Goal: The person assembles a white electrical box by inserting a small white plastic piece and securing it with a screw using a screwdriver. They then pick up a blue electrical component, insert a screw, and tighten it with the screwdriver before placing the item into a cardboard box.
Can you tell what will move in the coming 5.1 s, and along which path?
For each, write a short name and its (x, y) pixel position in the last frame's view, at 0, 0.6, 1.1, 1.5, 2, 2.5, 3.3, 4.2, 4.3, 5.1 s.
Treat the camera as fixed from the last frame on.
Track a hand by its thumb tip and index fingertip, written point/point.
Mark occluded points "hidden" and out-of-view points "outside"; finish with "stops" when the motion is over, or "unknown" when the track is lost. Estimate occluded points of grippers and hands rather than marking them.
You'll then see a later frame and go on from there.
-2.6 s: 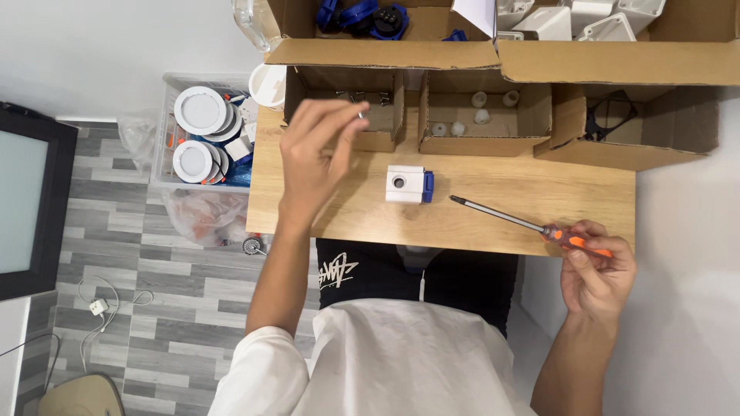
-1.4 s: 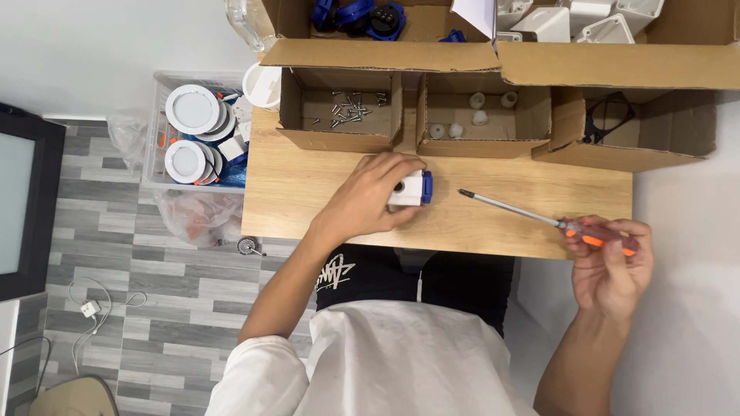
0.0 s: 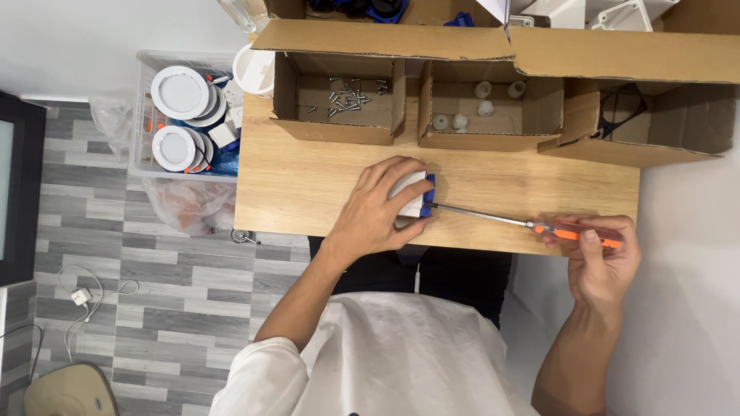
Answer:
right hand: (587, 229)/(585, 228) (573, 232)/(566, 225) (564, 239)/(568, 222) (569, 232)/(569, 224) (572, 219)/(562, 225) (571, 234)/(577, 213) (562, 239)/(561, 218) (570, 231)/(570, 224) (567, 235)/(573, 226) (562, 245)/(580, 233)

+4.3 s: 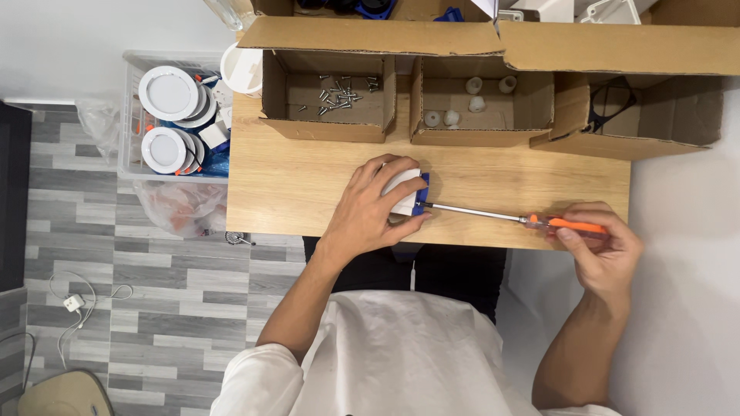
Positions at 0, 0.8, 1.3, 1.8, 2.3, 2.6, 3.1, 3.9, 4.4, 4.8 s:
orange-handled screwdriver: (516, 218) (516, 220) (516, 222) (513, 222) (513, 223) (515, 224) (518, 226) (506, 235) (499, 237) (507, 235)
small metal screw: hidden (418, 204) (419, 205) (418, 205) (418, 204) (419, 204) (421, 206) (412, 211) (405, 221) (376, 201)
left hand: (429, 213)/(423, 186) (429, 213)/(422, 185) (428, 213)/(422, 184) (428, 213)/(422, 184) (428, 213)/(421, 184) (429, 212)/(421, 184) (431, 214)/(422, 185) (402, 227)/(407, 203) (406, 223)/(413, 214) (382, 207)/(374, 202)
right hand: (562, 230)/(568, 220) (557, 239)/(574, 227) (555, 236)/(565, 222) (564, 222)/(551, 222) (552, 241)/(558, 214) (558, 235)/(559, 225) (558, 251)/(577, 255) (535, 257)/(560, 266) (527, 259)/(555, 269) (542, 257)/(567, 267)

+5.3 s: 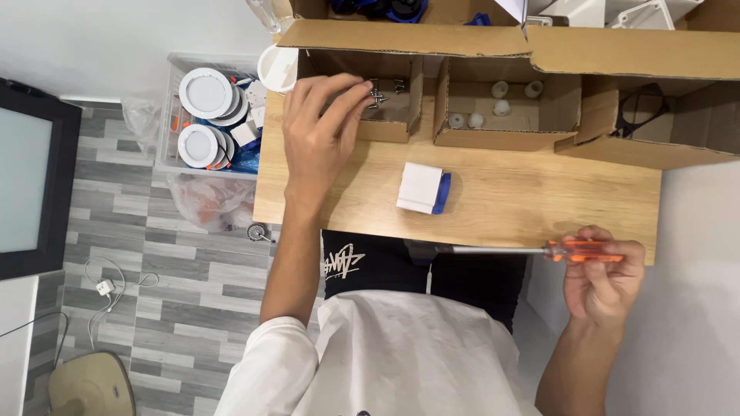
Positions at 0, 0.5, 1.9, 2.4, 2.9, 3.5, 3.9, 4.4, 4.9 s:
orange-handled screwdriver: (532, 251) (548, 267) (551, 230) (537, 230) stops
small metal screw: (372, 91) (385, 102) stops
left hand: (370, 93)/(370, 87) (448, 221)/(447, 165) (448, 208)/(445, 197) stops
right hand: (597, 261)/(604, 255) (639, 252)/(622, 245) (634, 245)/(627, 239) (614, 233)/(597, 237) (593, 238)/(591, 230) (574, 247)/(597, 230) (580, 238)/(579, 229) (582, 230)/(575, 219) (578, 242)/(593, 233)

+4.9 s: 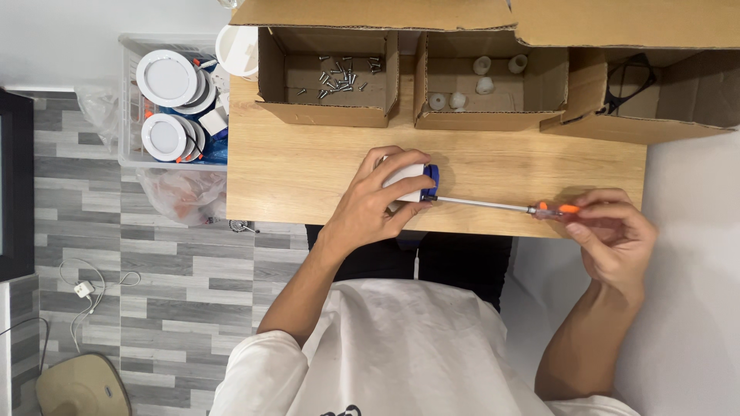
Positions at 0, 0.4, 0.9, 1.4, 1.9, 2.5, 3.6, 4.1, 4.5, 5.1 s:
left hand: (433, 198)/(432, 187) (433, 198)/(432, 186) (433, 199)/(432, 187) (432, 199)/(431, 187) (432, 199)/(432, 185) (433, 199)/(433, 184) (420, 199)/(430, 185) stops
right hand: (569, 224)/(584, 215) (582, 208)/(563, 218) (568, 227)/(581, 220) (570, 216)/(571, 208) (577, 216)/(564, 208) (571, 231)/(580, 203) (573, 218)/(575, 210) (562, 230)/(586, 207) (577, 216)/(585, 209) (567, 232)/(589, 226)

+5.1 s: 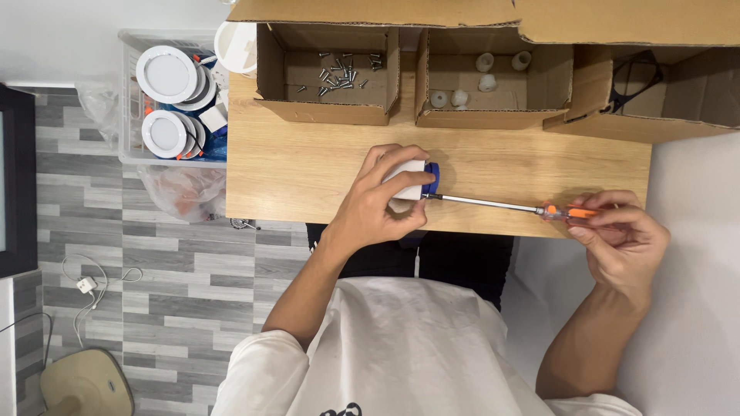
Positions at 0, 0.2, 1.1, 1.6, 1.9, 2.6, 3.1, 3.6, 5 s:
orange-handled screwdriver: (532, 209) (532, 212) (533, 214) (531, 220) (527, 224) (568, 205) (566, 192) (553, 186) (548, 204)
white electrical box with blue socket: (409, 179) (410, 179) (411, 180) (409, 181) (413, 176) (413, 176) (413, 176) (413, 176) (416, 160)
small metal screw: (425, 196) (426, 196) (427, 195) (430, 197) (424, 201) (408, 152) (385, 81) (355, 62) hidden
left hand: (423, 198)/(431, 182) (425, 197)/(432, 181) (428, 197)/(432, 183) (422, 205)/(419, 173) (438, 230)/(428, 196) (487, 198)/(476, 184) (373, 74)/(385, 76) (345, 61)/(353, 62) (437, 183)/(434, 164)
right hand: (571, 230)/(594, 224) (573, 232)/(595, 227) (586, 220)/(584, 211) (584, 238)/(592, 228) (580, 242)/(586, 232) (626, 224)/(627, 214) (620, 213)/(623, 206) (606, 205)/(610, 198) (624, 211)/(614, 208)

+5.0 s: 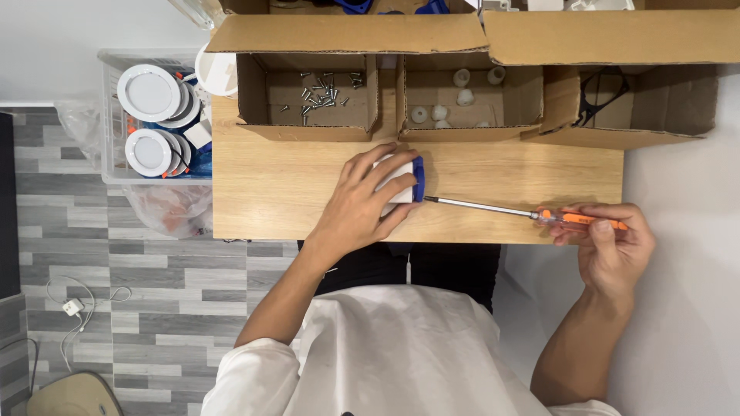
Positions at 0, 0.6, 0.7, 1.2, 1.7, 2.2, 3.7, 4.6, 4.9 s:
orange-handled screwdriver: (527, 214) (516, 213) (516, 212) (508, 211) stops
left hand: (418, 201)/(415, 183) (410, 199)/(422, 184) (409, 199)/(423, 184) (408, 201)/(421, 185) (407, 200)/(419, 187) (400, 201)/(414, 188) stops
right hand: (598, 219)/(590, 216) (584, 216)/(575, 213) (583, 214)/(573, 212) (559, 211)/(551, 212) (547, 225)/(558, 217) (558, 216)/(553, 210) (562, 208)/(550, 211) (552, 220)/(562, 209) (557, 226)/(560, 198)

